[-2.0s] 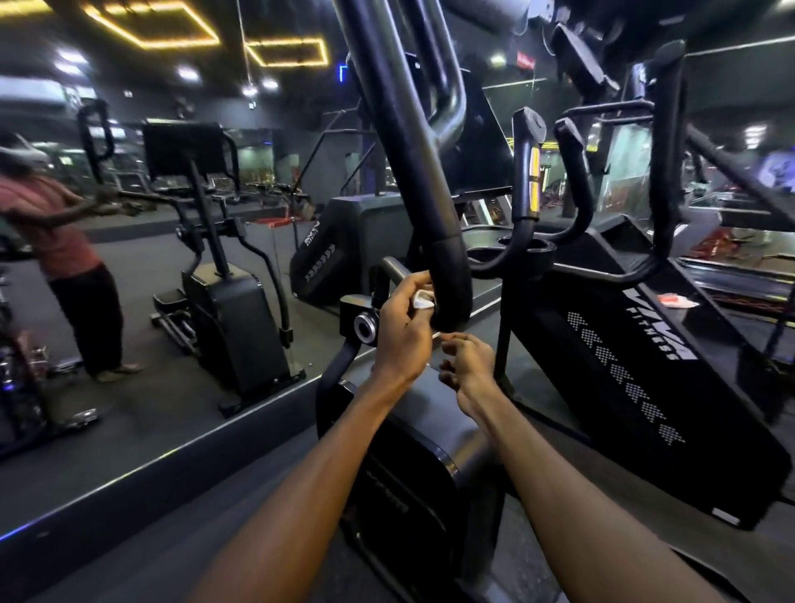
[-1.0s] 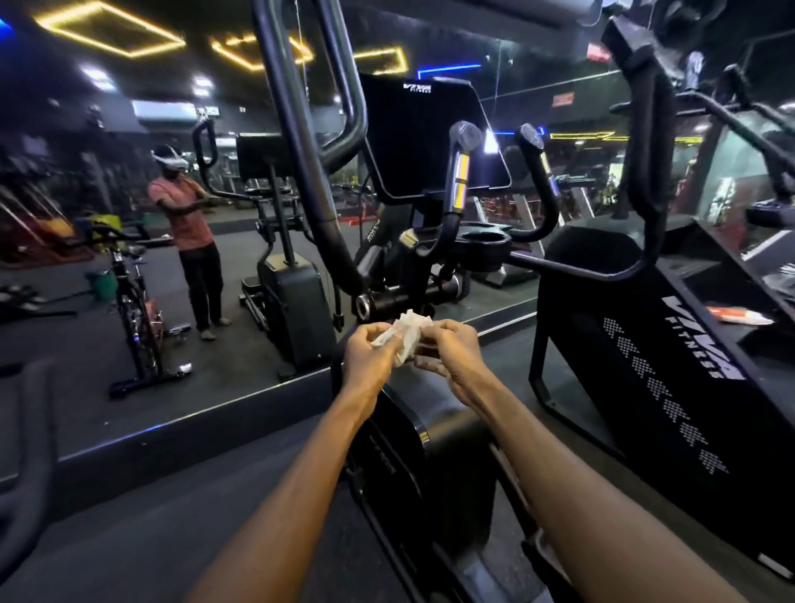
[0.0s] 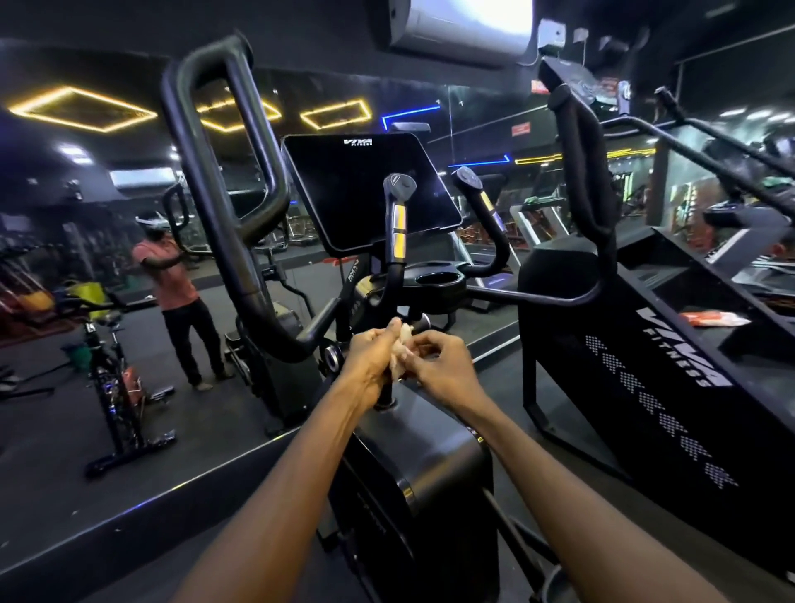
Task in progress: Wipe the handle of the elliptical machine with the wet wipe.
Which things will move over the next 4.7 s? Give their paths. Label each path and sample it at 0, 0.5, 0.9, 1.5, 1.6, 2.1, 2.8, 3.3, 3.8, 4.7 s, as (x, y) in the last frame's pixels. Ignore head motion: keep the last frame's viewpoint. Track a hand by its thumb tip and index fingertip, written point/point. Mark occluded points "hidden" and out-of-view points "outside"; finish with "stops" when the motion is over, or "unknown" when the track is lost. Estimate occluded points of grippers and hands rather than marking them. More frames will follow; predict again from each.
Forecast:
white wet wipe: (402, 347) (436, 310) (423, 270) (398, 228) (394, 217) (389, 226) (380, 231) (384, 210) (409, 202) (402, 194)
left hand: (403, 322)/(408, 336) (423, 301)/(426, 305) (421, 252)/(428, 271) (381, 233)/(382, 243) (374, 236)/(377, 246) (369, 252)/(380, 260) (362, 246)/(369, 248) (371, 235)/(380, 240) (390, 200)/(405, 221) (382, 205)/(403, 225)
right hand: (395, 353)/(399, 351) (449, 291)/(445, 295) (433, 272)/(429, 274) (403, 226)/(396, 235) (406, 216)/(395, 222) (392, 231)/(392, 239) (382, 248)/(387, 245) (383, 202)/(387, 203) (420, 197)/(413, 200) (405, 213)/(396, 193)

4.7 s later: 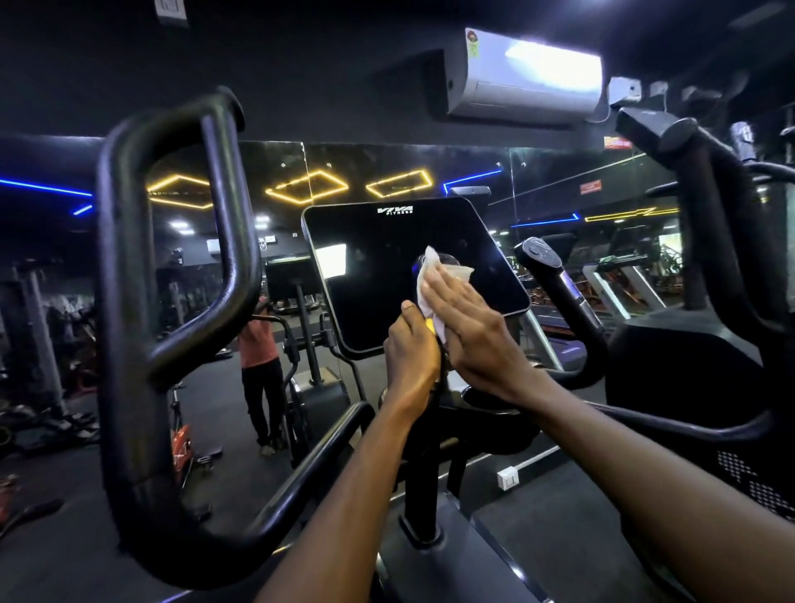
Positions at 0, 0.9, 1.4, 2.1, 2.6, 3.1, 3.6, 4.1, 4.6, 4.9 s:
white wet wipe: (439, 280) (427, 263) (469, 277) (449, 309) (426, 358) (413, 432) (437, 426) (440, 447) (402, 449) (417, 458)
left hand: (407, 298)/(441, 323) (405, 302)/(438, 327) (382, 320)/(395, 318) (351, 356)/(363, 363) (386, 325)/(399, 329) (423, 299)/(437, 331) (423, 302)/(436, 319) (415, 315)/(433, 326) (410, 332)/(433, 372) (406, 343)/(420, 386)
right hand: (443, 309)/(430, 279) (429, 288)/(410, 269) (459, 260)/(438, 266) (447, 281)/(414, 321) (413, 358)/(411, 365) (387, 421)/(391, 436) (388, 432)/(400, 426) (414, 470)/(407, 446) (433, 422)/(397, 424) (433, 421)/(400, 420)

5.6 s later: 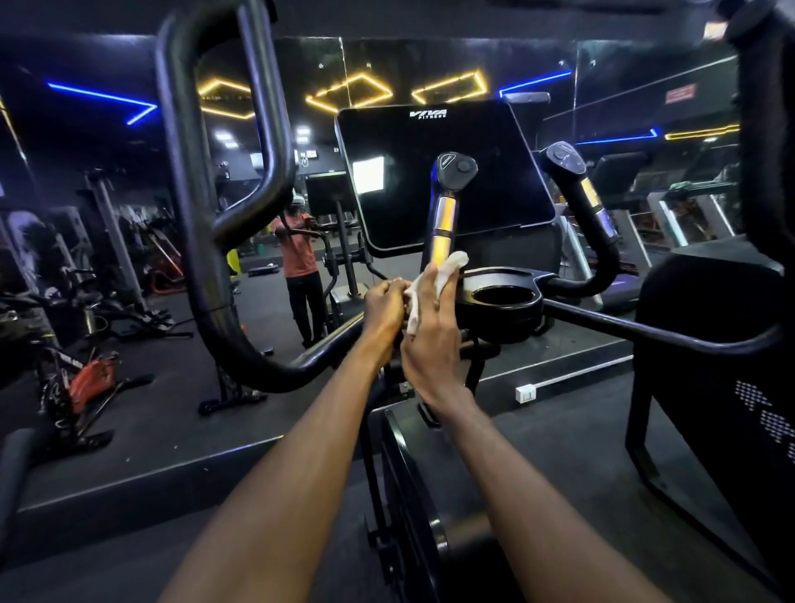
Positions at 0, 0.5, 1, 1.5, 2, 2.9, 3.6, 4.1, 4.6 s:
white wet wipe: (430, 286) (406, 339) (525, 460) hidden hidden hidden hidden hidden outside
left hand: (401, 286)/(415, 294) (388, 321)/(401, 325) (492, 415)/(492, 428) unknown
right hand: (416, 307)/(433, 266) (401, 354)/(398, 326) (570, 460)/(551, 456) unknown

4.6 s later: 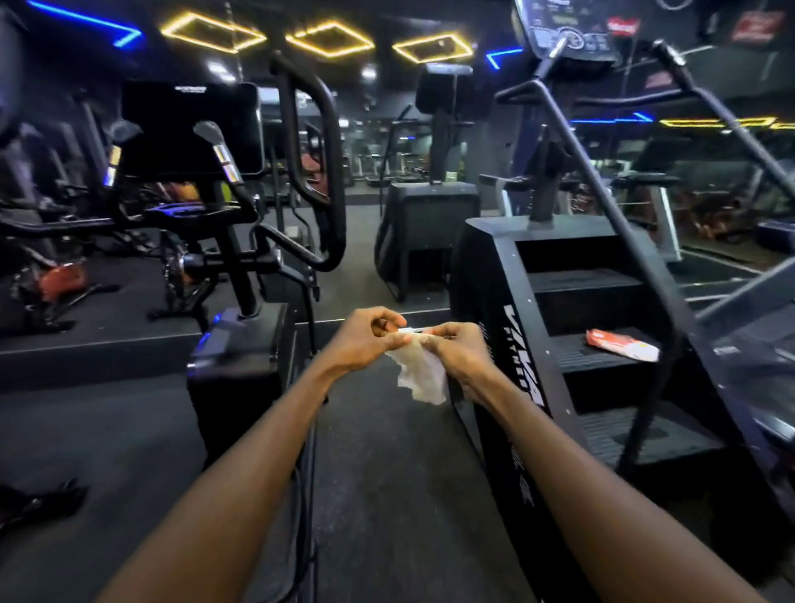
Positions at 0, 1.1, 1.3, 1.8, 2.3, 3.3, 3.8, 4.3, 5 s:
white wet wipe: (419, 364) (270, 229) (261, 218) (241, 193) (238, 204) (240, 215) (248, 218) (239, 198) (236, 167)
left hand: (407, 338)/(403, 328) (260, 215)/(262, 218) (253, 206)/(249, 207) (234, 185)/(231, 185) (213, 153)/(210, 152) (214, 146)/(221, 156) (217, 146)/(220, 157) (217, 146)/(220, 157) (208, 169)/(210, 167)
right hand: (419, 339)/(418, 337) (279, 222)/(283, 219) (274, 210)/(278, 209) (246, 187)/(238, 195) (249, 180)/(234, 195) (249, 210)/(248, 204) (250, 208)/(247, 204) (244, 199)/(235, 191) (231, 162)/(232, 173)

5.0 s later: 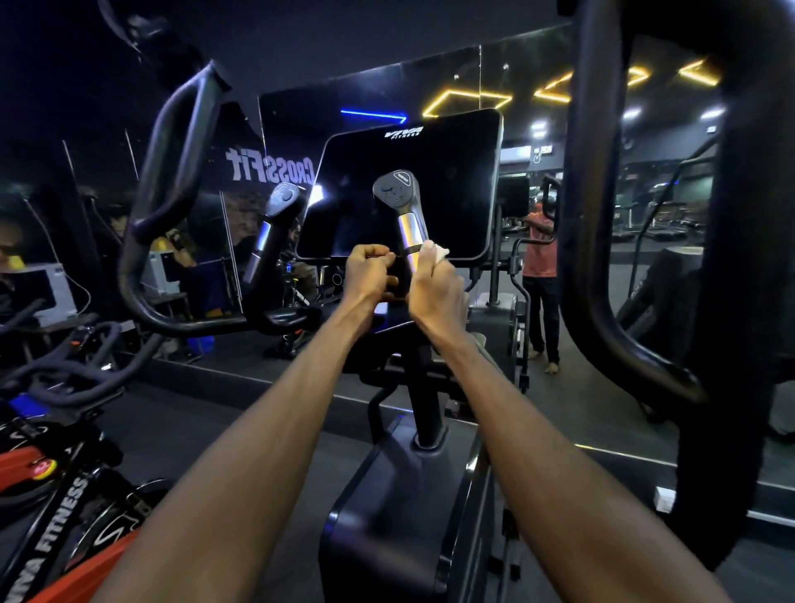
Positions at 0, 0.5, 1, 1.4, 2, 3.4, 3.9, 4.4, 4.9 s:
white wet wipe: (434, 254) (416, 237) (405, 242) (399, 218) (389, 200) (396, 183) (396, 198) (398, 228) (405, 224)
left hand: (387, 256)/(389, 254) (359, 222)/(390, 240) (355, 216)/(384, 234) (357, 208)/(390, 221) (344, 223)/(383, 238) (350, 232)/(386, 246) (369, 202)/(386, 221) (371, 207)/(371, 210) (384, 207)/(411, 234)
right hand: (423, 248)/(426, 265) (399, 238)/(421, 237) (386, 243)/(427, 225) (374, 213)/(423, 194) (365, 219)/(400, 176) (381, 208)/(375, 177) (384, 239)/(378, 221) (404, 255)/(408, 213) (424, 240)/(426, 214)

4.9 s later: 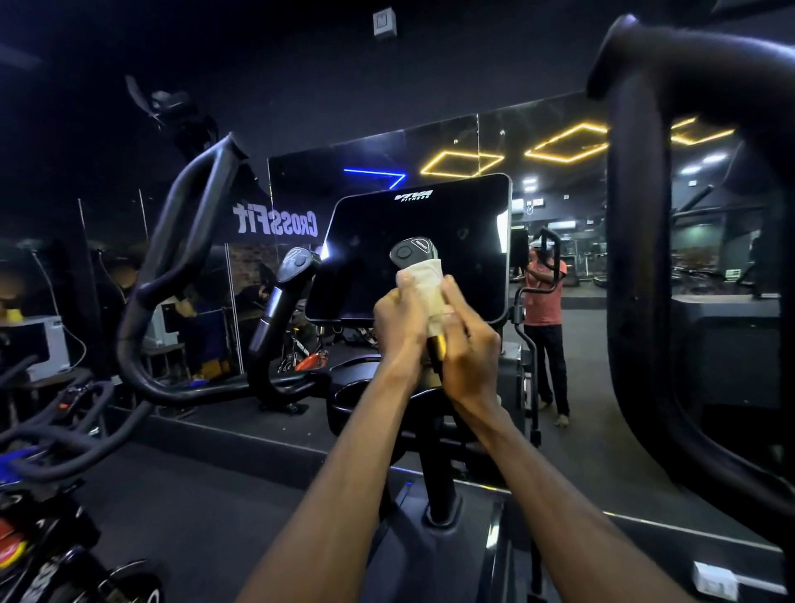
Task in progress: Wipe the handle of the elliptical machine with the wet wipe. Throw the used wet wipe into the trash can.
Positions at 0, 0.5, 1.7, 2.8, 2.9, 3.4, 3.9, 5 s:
white wet wipe: (425, 291) (437, 267) (470, 381) (447, 485) (441, 499) outside hidden hidden
left hand: (403, 274)/(429, 300) (379, 244)/(441, 236) (441, 371)/(456, 372) (433, 460)/(454, 469) (441, 476)/(445, 486) outside unknown
right hand: (447, 309)/(446, 281) (478, 307)/(462, 311) (493, 352)/(482, 358) (453, 491)/(451, 488) (450, 502)/(448, 501) outside unknown

